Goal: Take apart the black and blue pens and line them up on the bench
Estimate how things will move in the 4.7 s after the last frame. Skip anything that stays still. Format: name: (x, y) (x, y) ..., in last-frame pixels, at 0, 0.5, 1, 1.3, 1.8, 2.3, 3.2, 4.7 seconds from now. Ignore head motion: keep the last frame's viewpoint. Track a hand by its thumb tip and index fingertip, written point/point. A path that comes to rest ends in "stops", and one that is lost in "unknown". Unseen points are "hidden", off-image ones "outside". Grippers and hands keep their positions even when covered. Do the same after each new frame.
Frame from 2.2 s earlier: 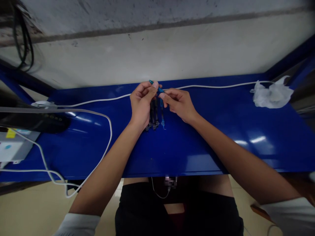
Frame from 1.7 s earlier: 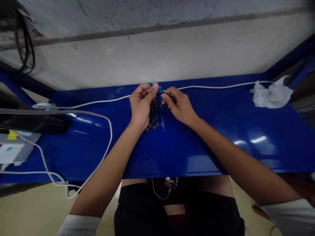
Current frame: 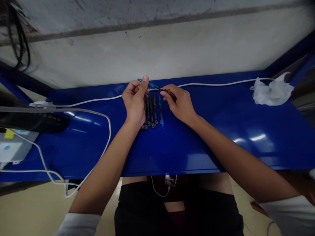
blue pen: (157, 87) (141, 81) (137, 82) (144, 84) (146, 85) (152, 85) (150, 83) (156, 87)
left hand: (149, 75)/(146, 89) (130, 69)/(133, 79) (126, 71)/(130, 75) (134, 71)/(137, 77) (138, 71)/(139, 77) (160, 85)/(156, 81) (156, 80)/(155, 89) (164, 85)/(163, 88)

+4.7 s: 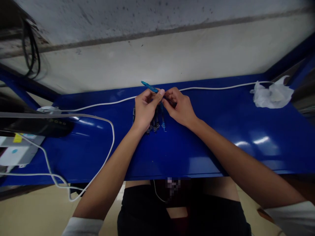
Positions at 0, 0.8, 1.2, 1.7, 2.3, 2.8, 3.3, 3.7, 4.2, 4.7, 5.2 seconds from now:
left hand: (165, 90)/(164, 92) (172, 97)/(171, 95) (169, 92)/(167, 97) (170, 93)/(164, 100) (169, 92)/(165, 97) (167, 91)/(164, 96) (166, 90)/(164, 93) stops
right hand: (161, 99)/(166, 99) (160, 100)/(164, 92) (162, 99)/(166, 94) (162, 99)/(168, 98) (162, 98)/(165, 97) stops

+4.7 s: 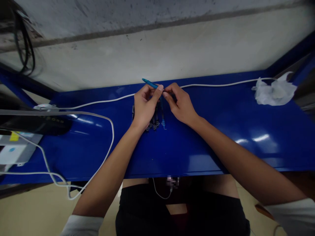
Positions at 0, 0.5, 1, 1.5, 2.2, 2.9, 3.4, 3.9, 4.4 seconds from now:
blue pen: (157, 88) (157, 87) (157, 87) (156, 87) (156, 87) (156, 86) (156, 87) (156, 86) (177, 94)
left hand: (165, 86)/(163, 90) (165, 86)/(163, 89) (165, 86)/(163, 89) (164, 85)/(162, 88) (162, 84)/(162, 88) (161, 83)/(163, 89) (160, 83)/(160, 90) (159, 82)/(163, 88) (151, 76)/(162, 87)
right hand: (164, 94)/(164, 96) (163, 94)/(164, 95) (162, 95)/(165, 96) (162, 95)/(164, 95) (163, 93)/(163, 100) (162, 86)/(164, 98) (162, 88)/(165, 97) (163, 86)/(164, 97) (184, 67)/(181, 84)

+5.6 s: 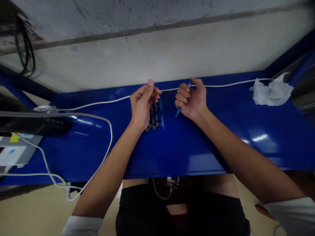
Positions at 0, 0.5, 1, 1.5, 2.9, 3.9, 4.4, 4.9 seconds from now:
blue pen: (183, 100) (181, 88) (178, 91) (176, 87) (176, 95) hidden hidden hidden
black pen: hidden hidden hidden (132, 125) (130, 124) (141, 100) (155, 91) (159, 94)
left hand: (151, 77)/(159, 93) (142, 75)/(152, 89) (143, 95)/(142, 95) (140, 100)/(142, 95) (135, 108)/(134, 102) (132, 81)/(130, 74) (152, 85)/(148, 85) (155, 84)/(160, 85)
right hand: (190, 72)/(190, 89) (191, 71)/(181, 82) (167, 91)/(171, 98) (172, 94)/(174, 94) (177, 97)/(181, 93) (173, 84)/(176, 87) (160, 93)/(162, 101) (161, 98)/(159, 98)

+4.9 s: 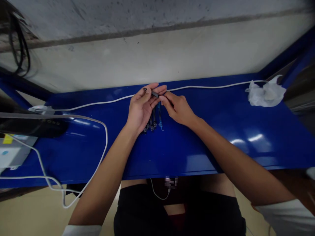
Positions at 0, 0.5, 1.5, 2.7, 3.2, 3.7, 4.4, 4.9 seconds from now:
black pen: (157, 95) (157, 95) (157, 96) (160, 93) (155, 91) (149, 88) (132, 84) (143, 86)
left hand: (153, 85)/(158, 87) (154, 86)/(155, 93) (157, 89)/(156, 86) (162, 93)/(158, 95) (159, 90)/(152, 95) (148, 84)/(147, 91) (124, 79)/(132, 83) (140, 81)/(144, 85)

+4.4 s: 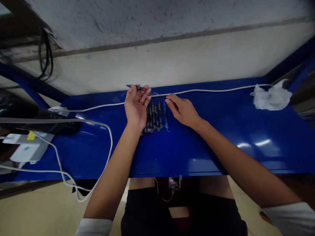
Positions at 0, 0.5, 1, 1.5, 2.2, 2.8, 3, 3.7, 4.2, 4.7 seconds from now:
black pen: (141, 88) (151, 90) (149, 89) (146, 88) (149, 90) (153, 92) (157, 94) (142, 90) (153, 92) (156, 94)
left hand: (135, 84)/(141, 87) (149, 85)/(152, 89) (146, 85)/(148, 88) (142, 84)/(145, 85) (156, 90)/(148, 87) (161, 92)/(154, 90) (165, 94)/(159, 92) (144, 86)/(141, 87) (159, 91)/(157, 91) (164, 93)/(163, 95)

